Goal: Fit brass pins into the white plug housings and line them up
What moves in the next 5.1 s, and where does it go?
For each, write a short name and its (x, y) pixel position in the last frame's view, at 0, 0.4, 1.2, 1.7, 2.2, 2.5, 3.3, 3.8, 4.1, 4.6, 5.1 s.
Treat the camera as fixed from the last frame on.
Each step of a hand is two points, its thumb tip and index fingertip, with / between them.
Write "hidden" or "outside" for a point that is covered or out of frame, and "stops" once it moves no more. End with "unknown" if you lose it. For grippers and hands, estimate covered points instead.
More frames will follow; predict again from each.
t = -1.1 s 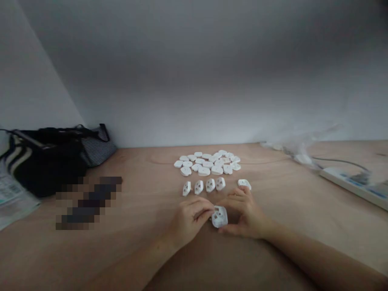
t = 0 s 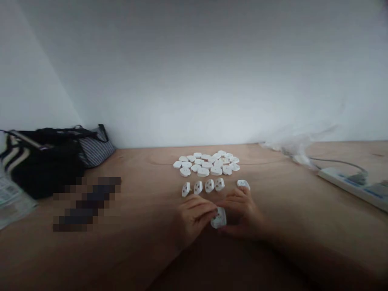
white plug housing: (219, 217) (218, 213) (208, 201) (209, 204) (209, 206) (211, 207) (216, 213) (215, 212) (215, 212) (216, 212) (234, 183)
left hand: (217, 213)/(219, 209) (220, 229)/(214, 198) (211, 211)/(208, 193) (211, 214)/(208, 194) (212, 216)/(210, 195) (214, 220)/(211, 197) (219, 227)/(216, 201) (220, 226)/(216, 202) (220, 226)/(216, 202) (221, 227)/(217, 201) (215, 221)/(215, 214)
right hand: (218, 235)/(213, 208) (220, 230)/(214, 202) (219, 232)/(215, 218) (218, 228)/(216, 225) (226, 219)/(222, 214) (227, 214)/(227, 216) (224, 207)/(225, 211) (223, 208)/(226, 215) (219, 212)/(222, 214) (219, 232)/(214, 202) (234, 190)/(232, 178)

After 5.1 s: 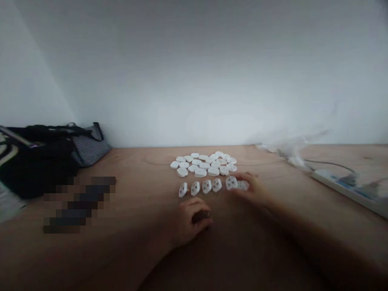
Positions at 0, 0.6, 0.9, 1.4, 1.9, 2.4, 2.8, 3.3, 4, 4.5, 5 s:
white plug housing: (242, 185) (242, 185) (242, 193) (218, 215) (218, 216) (217, 219) (217, 217) (217, 215) stops
left hand: (212, 221)/(213, 215) (213, 233)/(215, 211) (209, 228)/(214, 216) (205, 220)/(210, 218) (205, 217)/(206, 221) (205, 211)/(210, 211) (209, 216)/(215, 216) (209, 218)/(215, 219) (212, 218)/(216, 219) (213, 229)/(212, 202) (211, 227)/(211, 202)
right hand: (232, 190)/(230, 179) (237, 191)/(234, 177) (243, 200)/(241, 190) (221, 232)/(216, 209) (220, 231)/(216, 211) (219, 237)/(211, 213) (218, 236)/(212, 212) (218, 233)/(214, 211) (217, 231)/(214, 210) (217, 235)/(211, 206) (221, 229)/(213, 207)

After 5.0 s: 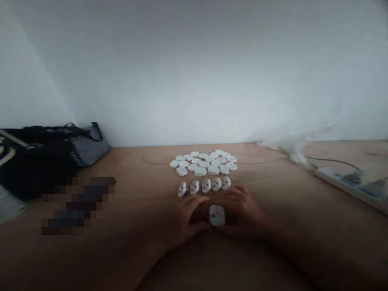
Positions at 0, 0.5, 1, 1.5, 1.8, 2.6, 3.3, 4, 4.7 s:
left hand: (210, 228)/(210, 202) (208, 222)/(212, 218) (202, 208)/(209, 208) (207, 209)/(210, 211) (211, 212)/(212, 211) (211, 231)/(213, 210) (212, 228)/(210, 202) (211, 229)/(211, 203) (212, 231)/(212, 205)
right hand: (221, 230)/(212, 207) (221, 229)/(216, 210) (220, 232)/(213, 210) (216, 234)/(210, 210) (215, 236)/(209, 209) (216, 231)/(211, 205) (214, 236)/(214, 203) (226, 197)/(224, 200) (226, 213)/(217, 218)

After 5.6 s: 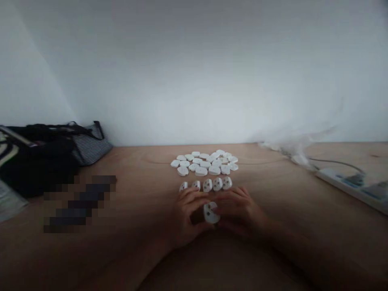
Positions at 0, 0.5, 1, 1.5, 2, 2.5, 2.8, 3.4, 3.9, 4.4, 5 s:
white plug housing: (212, 213) (214, 213) (240, 178) (238, 181) stops
white plug housing: (183, 187) (183, 187) (183, 187) (183, 187) (183, 187) (183, 187) (183, 189) (203, 207) (205, 208) (203, 205) (181, 190)
left hand: (215, 227)/(213, 203) (217, 230)/(215, 202) (192, 195)/(191, 176) (206, 222)/(211, 208) (206, 235)/(213, 209) (195, 206)/(199, 196) (187, 194)/(191, 177) (206, 216)/(204, 199) (209, 218)/(211, 202) (206, 214)/(207, 199) (184, 194)/(187, 178)
right hand: (221, 225)/(212, 212) (214, 235)/(209, 203) (240, 183)/(238, 171) (237, 186)/(238, 172) (226, 233)/(212, 206) (226, 232)/(213, 206) stops

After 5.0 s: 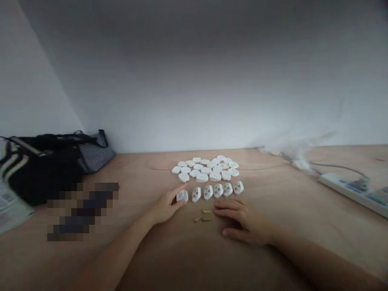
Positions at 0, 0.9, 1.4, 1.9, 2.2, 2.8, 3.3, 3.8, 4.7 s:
white plug housing: (196, 194) (197, 194) (213, 210) (213, 213) (209, 207) (195, 198) stops
white plug housing: (208, 192) (208, 192) (208, 192) (208, 192) (208, 192) (208, 192) (208, 192) (202, 198) (197, 216)
left hand: (186, 200)/(189, 185) (201, 202)/(207, 187) (214, 220)/(213, 204) (214, 223)/(215, 204) (208, 216)/(208, 197) (196, 202)/(200, 190) (206, 200)/(208, 182) (206, 206)/(209, 192) (199, 224)/(200, 208)

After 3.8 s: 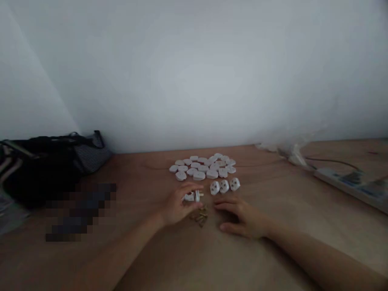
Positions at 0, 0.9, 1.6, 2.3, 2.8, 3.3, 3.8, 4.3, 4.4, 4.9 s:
white plug housing: (198, 196) (193, 213) (203, 188) (202, 193) stops
white plug housing: (215, 188) (215, 188) (215, 188) (215, 188) (215, 189) (214, 189) (218, 205) (214, 210) (215, 210) (217, 205)
left hand: (202, 204)/(204, 189) (194, 222)/(195, 206) (203, 198)/(205, 181) (197, 202)/(200, 194) (202, 244)/(210, 209) (198, 227)/(185, 220) (204, 229)/(190, 217) (196, 220)/(195, 208) (196, 221)/(199, 211) (192, 215)/(195, 214)
right hand: (224, 231)/(215, 208) (224, 231)/(214, 209) (224, 231)/(214, 208) (223, 205)/(217, 198) (215, 193)/(212, 184) (215, 196)/(212, 185) (219, 214)/(214, 198) (220, 222)/(212, 196) (219, 223)/(213, 202) (220, 215)/(218, 203)

